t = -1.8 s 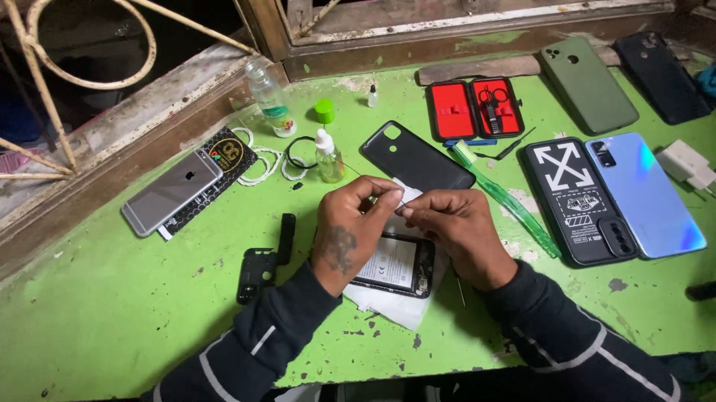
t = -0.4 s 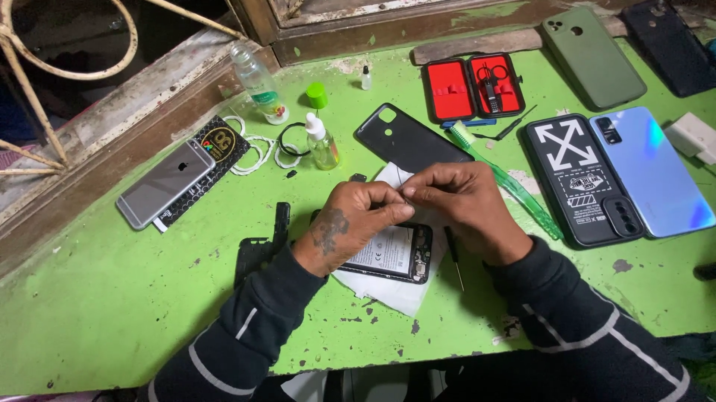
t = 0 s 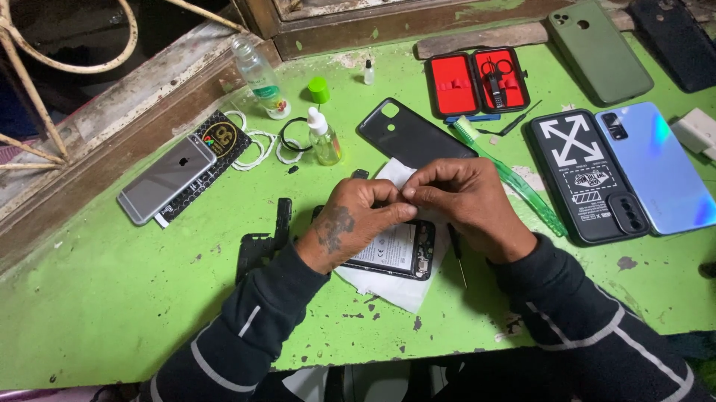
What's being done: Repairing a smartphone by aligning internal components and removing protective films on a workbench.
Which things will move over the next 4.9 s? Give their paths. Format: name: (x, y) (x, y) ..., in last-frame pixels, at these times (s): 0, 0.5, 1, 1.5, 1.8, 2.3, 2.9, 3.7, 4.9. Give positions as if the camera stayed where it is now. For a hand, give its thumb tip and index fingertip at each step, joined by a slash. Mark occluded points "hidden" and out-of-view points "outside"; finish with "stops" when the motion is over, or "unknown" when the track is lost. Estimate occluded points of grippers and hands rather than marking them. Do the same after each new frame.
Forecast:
thin black antenna cable: (402, 192) (405, 178) (416, 191) (416, 195) (414, 197) (412, 181) (425, 191) (429, 197) (423, 196)
white tissue sheet: (397, 283) (397, 283) (397, 283) (397, 283) (397, 283) (397, 283) (397, 283) (431, 228) (423, 221)
left hand: (414, 208)/(405, 217) (418, 209)/(408, 220) (418, 208)/(415, 217) (415, 208)/(416, 219) (413, 207)/(413, 222) (412, 209)/(407, 223) (416, 235)/(403, 203) (392, 287)/(414, 228) (374, 274)/(406, 243)
right hand: (403, 190)/(405, 189) (401, 190)/(403, 189) (415, 178)/(419, 177) (413, 180)/(416, 182) (408, 186)/(413, 186) (407, 192)/(407, 191) (423, 176)/(424, 179) (421, 184)/(422, 186) (416, 194)/(420, 199)

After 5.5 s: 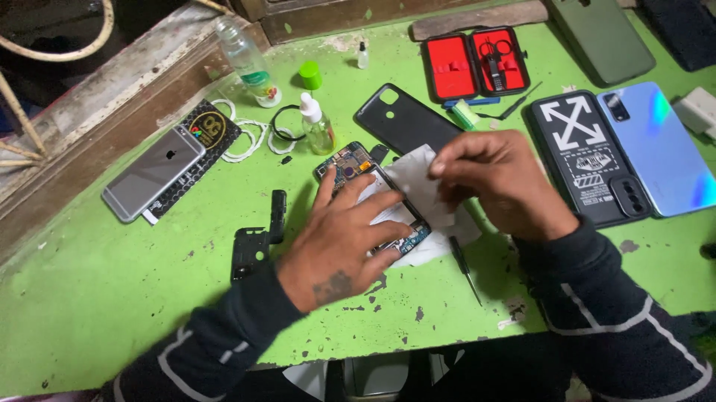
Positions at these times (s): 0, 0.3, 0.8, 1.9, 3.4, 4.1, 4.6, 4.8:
thin black antenna cable: (439, 184) (414, 181) (404, 189) (425, 180) (422, 188) (420, 202) (425, 188) (416, 182)
white tissue sheet: (423, 207) (423, 217) (421, 226) (409, 205) stops
left hand: (395, 257)/(408, 235) (407, 259)/(403, 213) (395, 251)/(396, 225) (405, 236)/(403, 232) (404, 230)/(402, 231) (405, 233)/(405, 233) (398, 232)/(398, 228) (404, 242)/(398, 231)
right hand: (438, 168)/(436, 170) (415, 192)/(415, 197) (402, 206)/(402, 206) (418, 191)/(419, 195) (408, 220)/(408, 218) (414, 224)/(414, 226) (423, 221)/(426, 225) (409, 219)/(414, 222)

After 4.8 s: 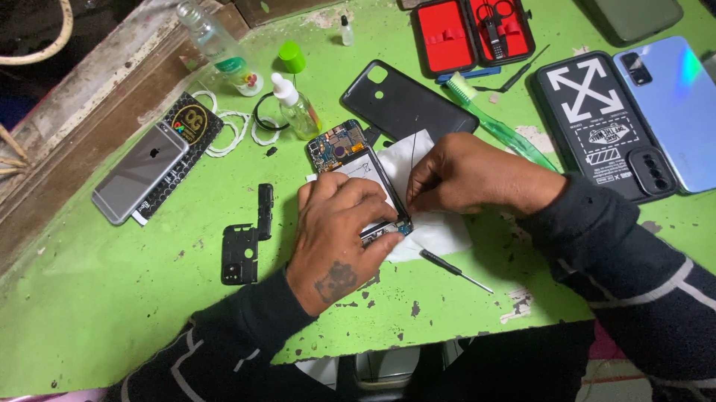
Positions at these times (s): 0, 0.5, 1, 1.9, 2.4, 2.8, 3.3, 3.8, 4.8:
left hand: (399, 234)/(392, 222) (398, 234)/(393, 216) (404, 247)/(391, 217) (405, 247)/(390, 217) (405, 249)/(390, 220) (403, 255)/(396, 222) (399, 259)/(403, 231) (403, 263)/(402, 235) (405, 258)/(401, 238)
right hand: (406, 208)/(411, 211) (407, 212)/(411, 213) (418, 209)/(413, 208) (415, 219)/(410, 219) (418, 215)/(412, 215) stops

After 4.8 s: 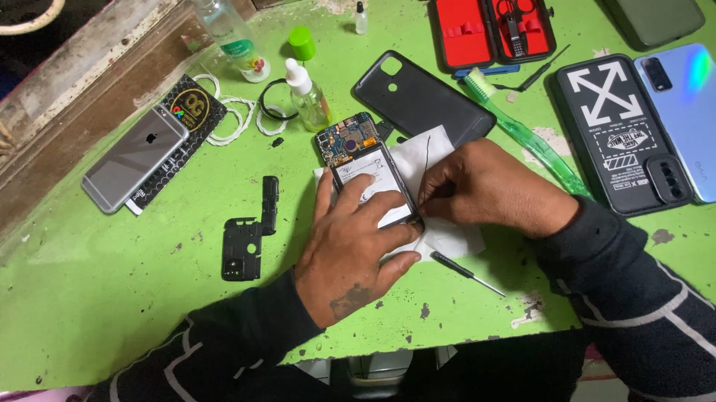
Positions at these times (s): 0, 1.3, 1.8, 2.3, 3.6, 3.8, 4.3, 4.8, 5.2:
left hand: (414, 258)/(411, 237) (408, 260)/(404, 226) (407, 259)/(406, 224) (406, 259)/(405, 223) (406, 257)/(415, 236) stops

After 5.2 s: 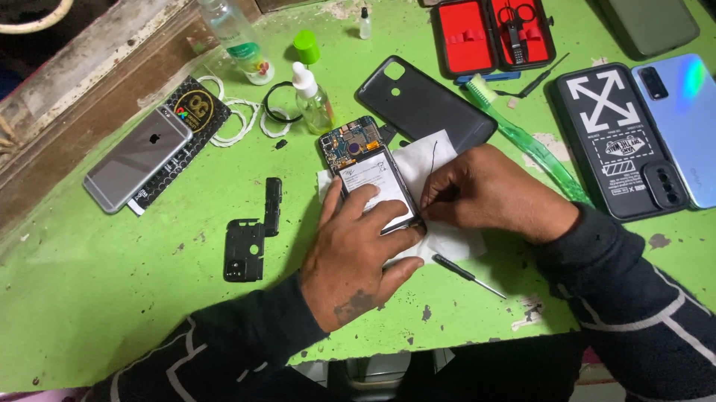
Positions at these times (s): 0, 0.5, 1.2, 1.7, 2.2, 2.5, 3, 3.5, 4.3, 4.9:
left hand: (417, 264)/(415, 239) (415, 262)/(416, 236) (414, 262)/(413, 230) (412, 261)/(413, 227) (414, 265)/(417, 237) (418, 267)/(415, 238) (424, 265)/(411, 244) (420, 267)/(417, 240) (418, 260)/(414, 229) (409, 251)/(408, 229)

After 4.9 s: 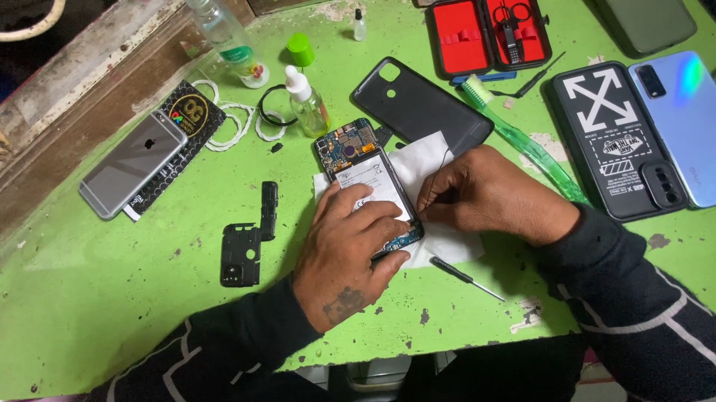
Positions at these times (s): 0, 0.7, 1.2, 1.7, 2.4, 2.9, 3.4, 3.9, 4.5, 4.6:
thin black antenna cable: (436, 172) (423, 196) (414, 194) (416, 195) (412, 187) (414, 187) (414, 185) (426, 200) hidden hidden
left hand: (405, 254)/(404, 232) (407, 257)/(404, 230) (406, 258)/(402, 233) (401, 233)/(420, 205) (408, 222)/(417, 214) (417, 221)/(414, 216) (418, 217)/(415, 213) stops
right hand: (425, 215)/(420, 219) (425, 211)/(420, 213) (417, 196)/(413, 202) (423, 194)/(415, 199) (422, 184)/(416, 192) (421, 183)/(423, 190) (422, 183)/(419, 190) (429, 199)/(428, 197) (424, 232)/(437, 224) (429, 229)/(439, 224)

